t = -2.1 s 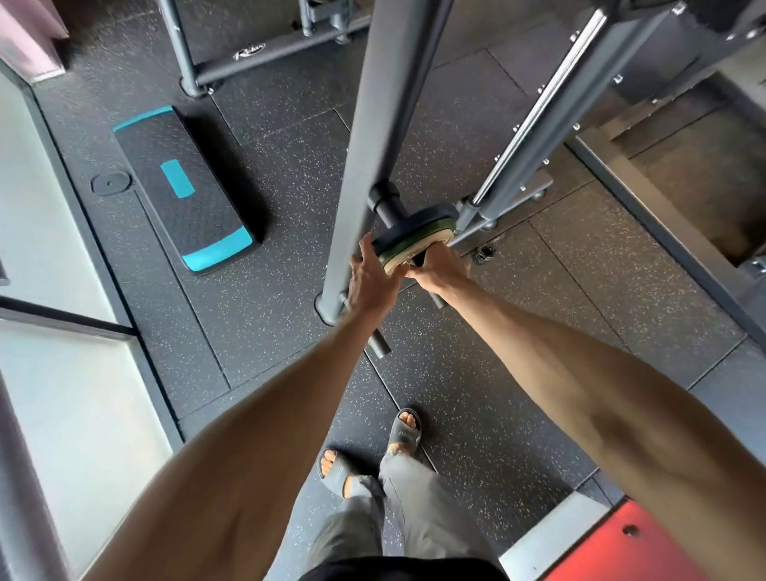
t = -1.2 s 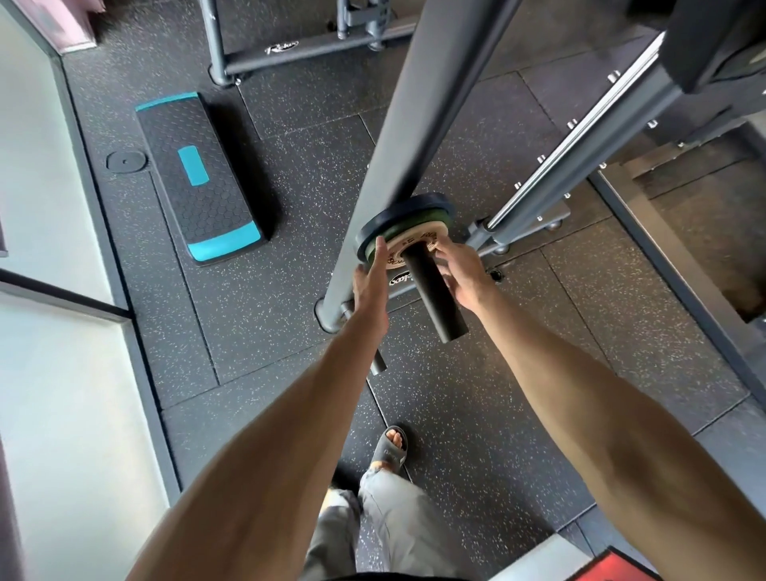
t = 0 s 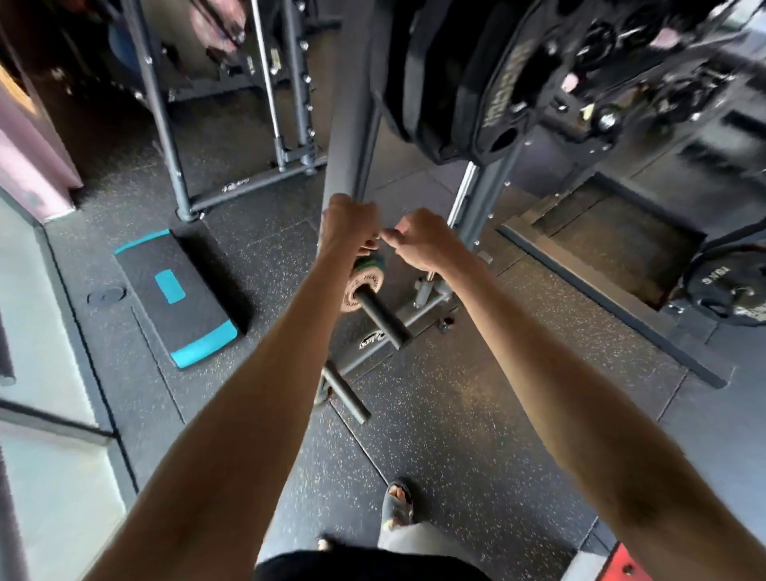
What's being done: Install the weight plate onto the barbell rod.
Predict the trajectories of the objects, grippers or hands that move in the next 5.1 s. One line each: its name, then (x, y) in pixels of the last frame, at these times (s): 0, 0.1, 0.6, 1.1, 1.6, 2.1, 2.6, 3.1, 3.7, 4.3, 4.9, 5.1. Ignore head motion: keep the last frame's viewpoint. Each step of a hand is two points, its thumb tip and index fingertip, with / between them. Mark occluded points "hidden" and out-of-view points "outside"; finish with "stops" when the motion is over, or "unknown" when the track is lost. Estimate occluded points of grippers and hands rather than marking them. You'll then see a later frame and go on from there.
black 2.5 kg weight plate: (521, 78) (521, 78) (521, 78) (487, 70) (462, 69) (463, 70) (437, 81) (429, 87) (379, 108) (360, 117) (295, 109) (295, 109)
black polygonal weight plate: (437, 72) (437, 72) (437, 72) (400, 19) (397, 8) outside outside outside outside outside hidden hidden
left hand: (363, 213)/(360, 218) (362, 178)/(367, 189) (571, 35)/outside (508, 63)/outside (485, 56)/outside (497, 45)/outside (486, 30)/outside outside outside outside outside (741, 24)/(712, 41)
right hand: (378, 228)/(407, 254) (393, 200)/(415, 226) (552, 69)/outside (581, 16)/outside (558, 2)/outside (560, 3)/outside outside outside outside outside (661, 6)/(639, 10) (705, 61)/(683, 72)

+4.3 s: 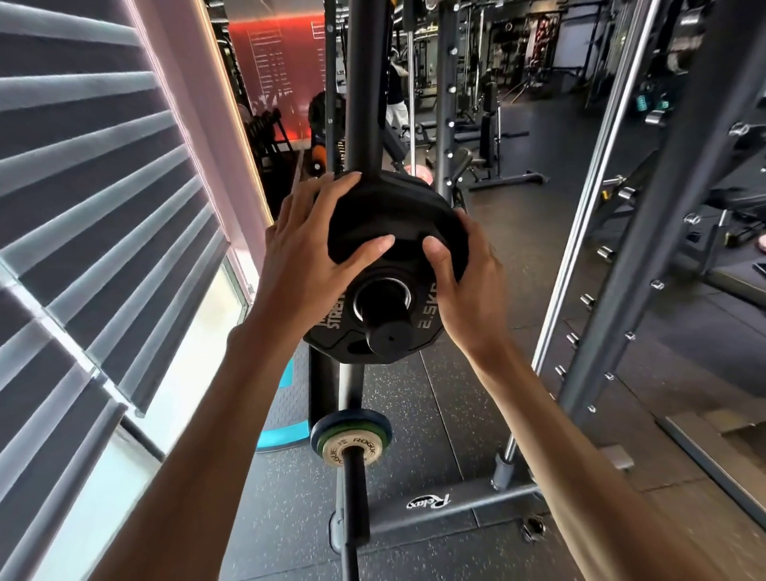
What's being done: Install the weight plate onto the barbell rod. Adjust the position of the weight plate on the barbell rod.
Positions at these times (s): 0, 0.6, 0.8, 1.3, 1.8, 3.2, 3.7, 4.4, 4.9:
black 2.5 kg weight plate: (381, 291) (333, 278) (333, 278) hidden hidden hidden hidden hidden hidden
left hand: (387, 237)/(354, 176) (639, 221)/(614, 225) outside outside outside (594, 190)/(591, 193) (536, 175)/(533, 180) (449, 174)/(448, 178) (400, 171)/(402, 173)
right hand: (432, 232)/(449, 210) (584, 263)/(576, 258) outside/(742, 323) outside outside (595, 193)/(600, 197) (539, 178)/(545, 175) (450, 173)/(448, 176) (402, 169)/(400, 173)

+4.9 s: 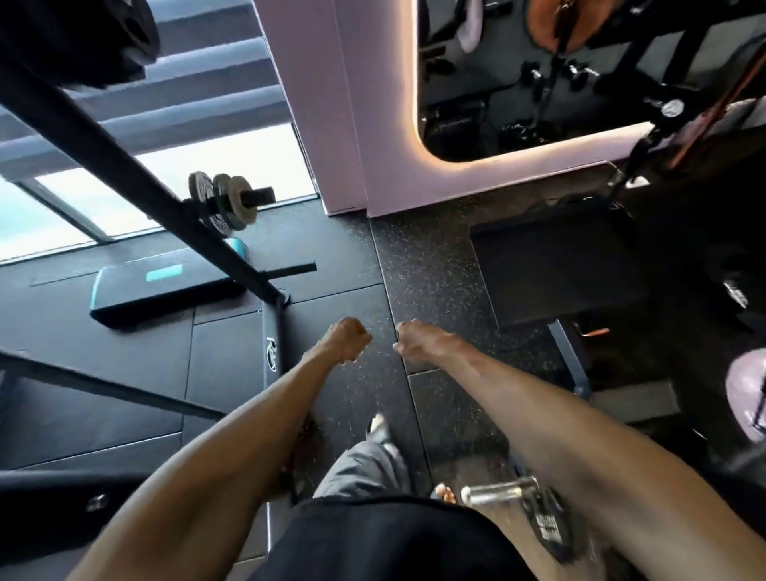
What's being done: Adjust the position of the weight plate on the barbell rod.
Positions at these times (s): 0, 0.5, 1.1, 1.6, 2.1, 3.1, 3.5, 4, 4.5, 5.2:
small dark blue weight plate: (208, 204) (208, 204) (208, 204) (208, 204) (206, 201) (194, 200) (191, 192) (196, 192) stops
small green weight plate: (227, 201) (227, 201) (227, 201) (227, 201) (212, 199) (201, 199) (197, 193) (202, 193) stops
small cream weight plate: (242, 199) (242, 199) (243, 194) (243, 205) (221, 209) (209, 206) (205, 198) (210, 197) stops
black 2.5 kg weight plate: (120, 26) (120, 26) (120, 26) (120, 26) (120, 26) (120, 26) (120, 26) (120, 26) outside (44, 12)
left hand: (367, 337)/(362, 346) (339, 221)/(340, 233) (235, 175)/(252, 200) (222, 178)/(240, 208) (211, 191)/(225, 202) (197, 190)/(214, 212) (204, 190)/(209, 200) (209, 128)/(218, 138) outside outside
right hand: (397, 344)/(404, 339) (346, 223)/(352, 226) (268, 166)/(279, 175) (244, 188)/(254, 198) (221, 193)/(231, 204) (208, 191)/(221, 199) (208, 180)/(215, 188) (216, 118)/(221, 122) outside (111, 6)/outside

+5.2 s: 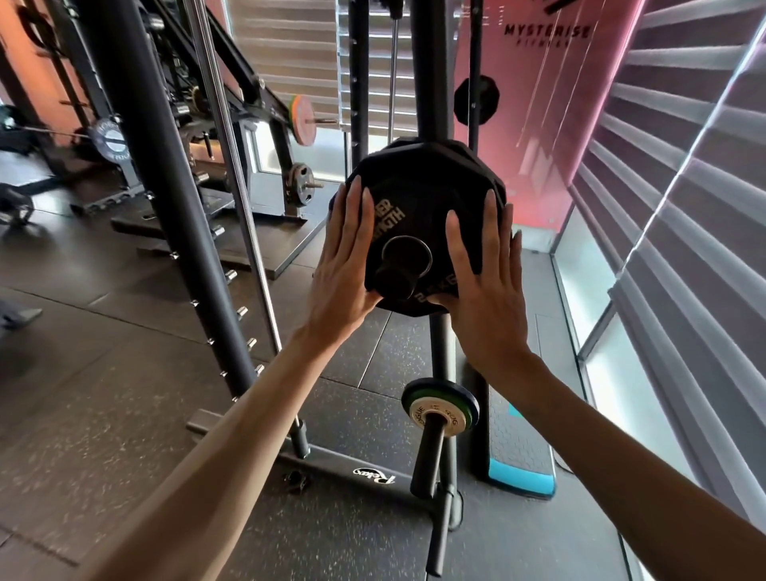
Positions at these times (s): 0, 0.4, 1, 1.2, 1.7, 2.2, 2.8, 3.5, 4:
left hand: (412, 273)/(360, 200) (414, 255)/(372, 194) (390, 159)/(389, 155) (396, 155)/(390, 146) (396, 159)/(394, 142) (393, 158)/(393, 146) (409, 174)/(382, 157) (411, 179)/(381, 152) (401, 221)/(352, 179)
right hand: (441, 282)/(461, 216) (435, 272)/(465, 208) (489, 178)/(487, 183) (472, 161)/(473, 153) (479, 167)/(484, 176) (488, 181)/(490, 194) (454, 173)/(488, 192) (472, 192)/(500, 177) (445, 222)/(508, 186)

